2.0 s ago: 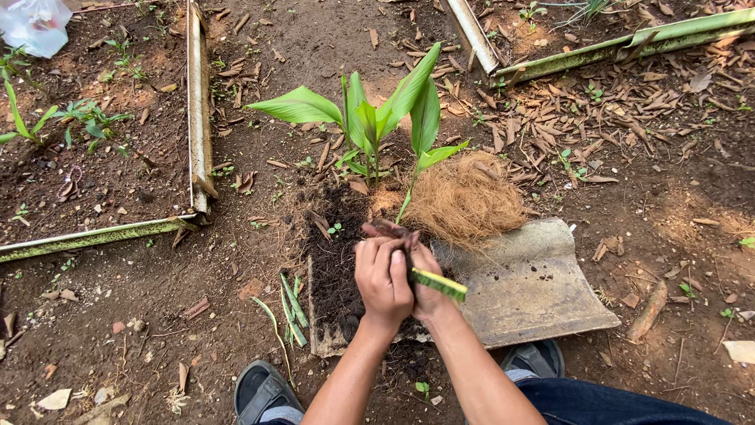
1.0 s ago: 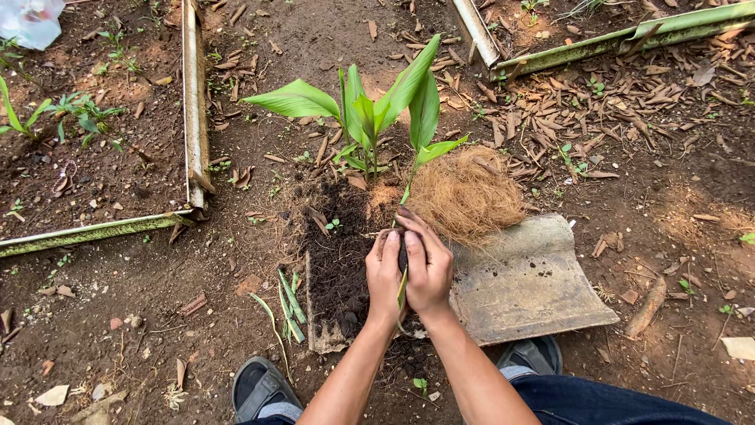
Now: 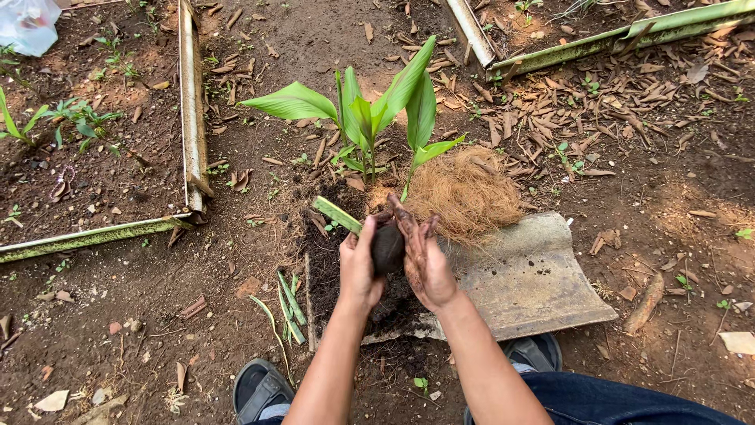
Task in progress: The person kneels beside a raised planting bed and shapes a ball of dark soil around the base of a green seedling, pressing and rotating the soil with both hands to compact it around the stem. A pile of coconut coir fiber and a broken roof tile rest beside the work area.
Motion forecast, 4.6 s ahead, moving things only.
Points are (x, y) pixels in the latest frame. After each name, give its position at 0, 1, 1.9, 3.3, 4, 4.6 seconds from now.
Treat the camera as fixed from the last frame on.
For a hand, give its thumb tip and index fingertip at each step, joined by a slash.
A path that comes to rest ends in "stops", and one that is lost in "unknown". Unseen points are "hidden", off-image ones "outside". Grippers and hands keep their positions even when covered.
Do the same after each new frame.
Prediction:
left hand: (370, 217)/(384, 220) (388, 232)/(402, 234) (358, 222)/(390, 218) (352, 214)/(380, 214) (353, 218)/(385, 217) (357, 216)/(389, 219)
right hand: (431, 220)/(393, 199) (401, 253)/(395, 242) (432, 212)/(422, 210) (481, 252)/(478, 245) (473, 209)/(471, 201) (400, 245)/(404, 225)

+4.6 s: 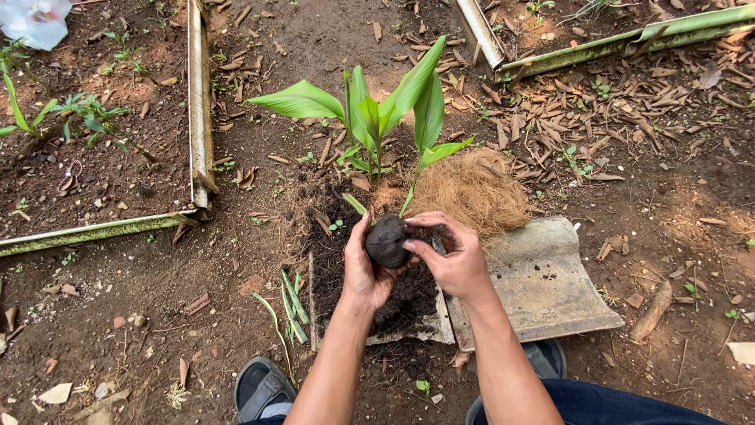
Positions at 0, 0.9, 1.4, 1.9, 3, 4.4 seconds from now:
dark soil ball with green leaf cutting: (388, 241) (394, 240) (386, 239) (384, 239) (414, 250) (401, 271)
left hand: (362, 216)/(394, 220) (369, 213)/(405, 220) (361, 217)/(390, 217) (360, 218)/(392, 219) (375, 224)/(411, 222) (361, 221)/(391, 232)
right hand: (404, 246)/(410, 226) (428, 232)/(424, 232) (444, 238)/(437, 232) (456, 224)/(459, 196) (475, 221)/(422, 202) (427, 229)/(429, 219)

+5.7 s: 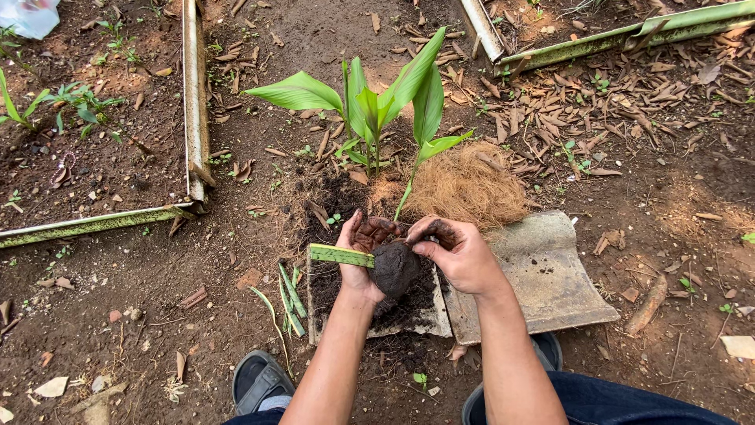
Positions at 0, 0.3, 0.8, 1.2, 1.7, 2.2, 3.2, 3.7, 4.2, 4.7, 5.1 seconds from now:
dark soil ball with green leaf cutting: (394, 267) (392, 264) (386, 262) (386, 262) (387, 260) (392, 228) (402, 225) (410, 222) (401, 219) (401, 217) (394, 224)
left hand: (354, 214)/(380, 222) (348, 212)/(379, 220) (341, 211)/(369, 217) (344, 213)/(373, 216) (345, 211)/(372, 216) (367, 211)/(388, 206) (427, 235)/(399, 200) (420, 232)/(400, 202) (372, 205)/(395, 205) (378, 208)/(392, 204) (385, 215)/(389, 203)
right hand: (414, 250)/(414, 241) (423, 250)/(424, 245) (469, 235)/(477, 223) (476, 198)/(478, 196) (442, 217)/(445, 185) (409, 228)/(409, 200) (425, 217)/(428, 207) (441, 211)/(448, 199) (457, 210)/(464, 198) (428, 221)/(434, 212) (438, 218)/(448, 208)

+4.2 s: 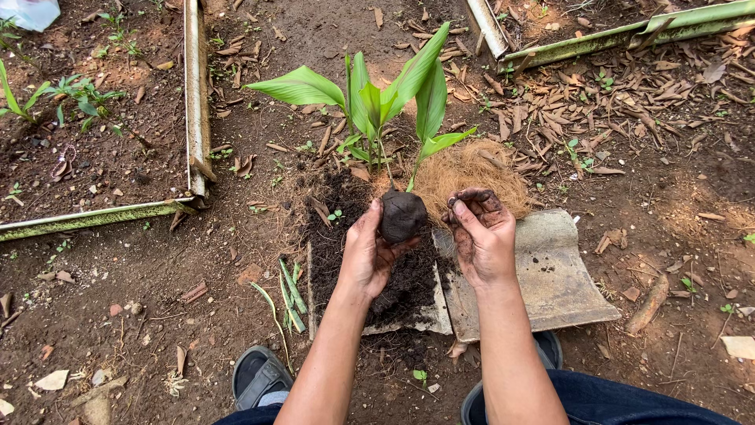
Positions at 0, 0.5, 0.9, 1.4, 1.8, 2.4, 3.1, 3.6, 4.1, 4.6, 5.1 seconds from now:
dark soil ball with green leaf cutting: (402, 216) (403, 214) (396, 221) (410, 226) (408, 226) (396, 218) (378, 216) (383, 220) (392, 233) (397, 240) (399, 243)
left hand: (374, 201)/(396, 202) (379, 205)/(394, 200) (387, 211)/(391, 200) (433, 244)/(405, 200) (427, 242)/(409, 200) (421, 231)/(392, 199) (401, 219)/(379, 201) (348, 201)/(386, 198) (378, 206)/(396, 203) (392, 227)/(399, 222) (396, 232)/(403, 230)
right hand: (459, 207)/(467, 195) (430, 218)/(436, 209) (440, 215)/(450, 205) (438, 215)/(445, 205) (424, 224)/(430, 212) (446, 211)/(452, 202) (465, 215)/(465, 217) (434, 207)/(440, 181) (413, 233)/(399, 197) (414, 239)/(403, 208) (420, 241)/(405, 207)

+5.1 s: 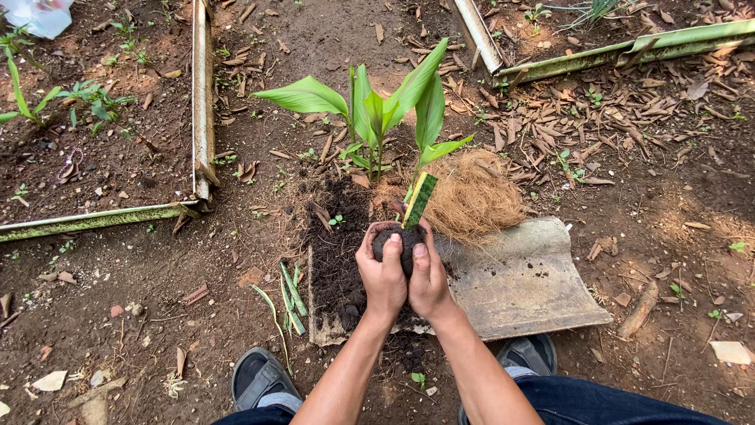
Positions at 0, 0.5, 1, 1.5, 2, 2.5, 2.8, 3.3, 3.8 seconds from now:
dark soil ball with green leaf cutting: (399, 247) (408, 229) (406, 239) (397, 244) (394, 224) (401, 234) (410, 238) (422, 229) (407, 233)
left hand: (396, 236)/(402, 234) (376, 211)/(406, 206) (390, 225)/(403, 216) (383, 235)/(395, 229) (364, 208)/(372, 203) (389, 215)/(399, 214) (400, 226)/(407, 225) (401, 211)/(401, 204) (391, 212)/(403, 207)
right hand: (420, 244)/(404, 212) (413, 236)/(421, 194) (413, 237)/(406, 211) (407, 246)/(402, 233) (435, 218)/(413, 194) (399, 249)/(411, 213) (411, 255)/(418, 229) (423, 237)/(434, 208) (422, 235)/(412, 209)

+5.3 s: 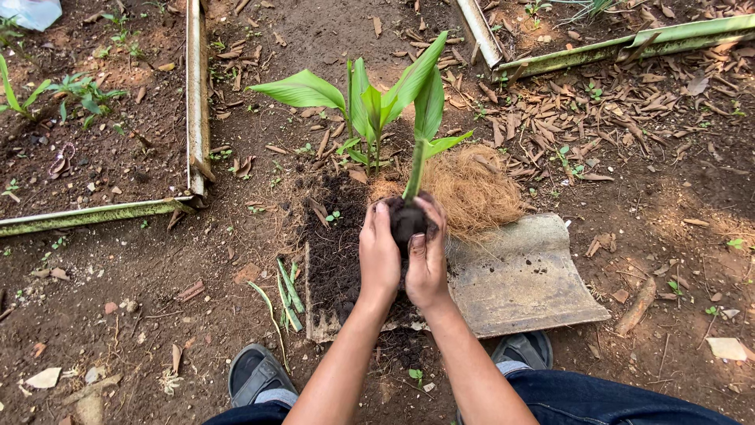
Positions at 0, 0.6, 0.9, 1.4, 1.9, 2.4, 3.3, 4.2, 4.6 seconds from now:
dark soil ball with green leaf cutting: (407, 223) (398, 237) (406, 238) (403, 246) (397, 248) (413, 233) (397, 243) (415, 233) (405, 234)
left hand: (381, 208)/(401, 213) (381, 206)/(390, 209) (389, 215)/(399, 211) (390, 238)/(400, 228) (383, 239)/(393, 231) (396, 214)/(402, 203) (384, 226)/(400, 227) (391, 213)/(407, 207) (384, 212)/(403, 207)
right hand: (417, 234)/(415, 203) (407, 229)/(409, 222) (447, 215)/(423, 189) (415, 233)/(407, 201) (401, 233)/(394, 204) (461, 209)/(424, 188) (397, 235)/(403, 198) (443, 215)/(415, 200) (421, 220)/(406, 200)

